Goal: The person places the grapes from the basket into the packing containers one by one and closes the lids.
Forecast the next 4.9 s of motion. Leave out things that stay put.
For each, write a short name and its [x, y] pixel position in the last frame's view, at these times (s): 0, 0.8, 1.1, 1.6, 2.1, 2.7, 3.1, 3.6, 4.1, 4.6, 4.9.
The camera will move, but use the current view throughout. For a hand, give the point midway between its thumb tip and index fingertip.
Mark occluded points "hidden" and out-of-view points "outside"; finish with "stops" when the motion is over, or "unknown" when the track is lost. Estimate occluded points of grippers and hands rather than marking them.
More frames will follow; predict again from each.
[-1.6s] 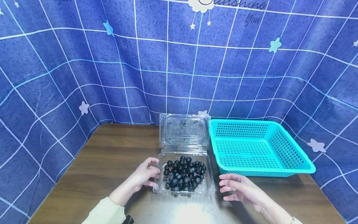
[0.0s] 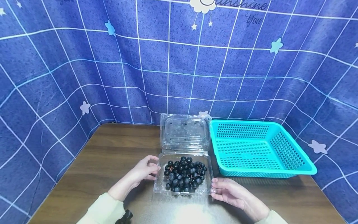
left hand: [155, 164] [153, 146] [154, 140] [156, 129] [157, 120] [160, 114] [161, 114] [160, 114] [159, 114] [160, 117] [160, 119]

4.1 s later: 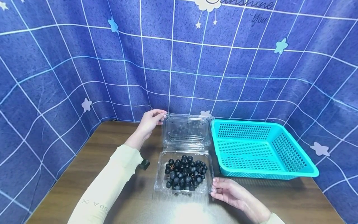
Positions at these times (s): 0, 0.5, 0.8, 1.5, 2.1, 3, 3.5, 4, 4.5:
clear plastic clamshell container of grapes: [185, 162] [185, 162] [185, 163] [185, 163] [185, 164] [185, 167] stops
left hand: [161, 113] [161, 116] [162, 118] [160, 125] [158, 134] [155, 152] [155, 163] [154, 173] [155, 182]
right hand: [210, 183] [210, 182] [211, 182] [210, 183] [210, 182] [210, 181] [211, 178] stops

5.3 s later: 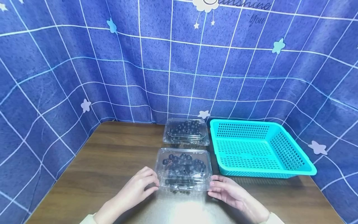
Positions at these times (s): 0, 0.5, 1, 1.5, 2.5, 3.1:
left hand: [154, 188] [154, 189] [154, 185] [149, 176] [154, 185] [154, 185]

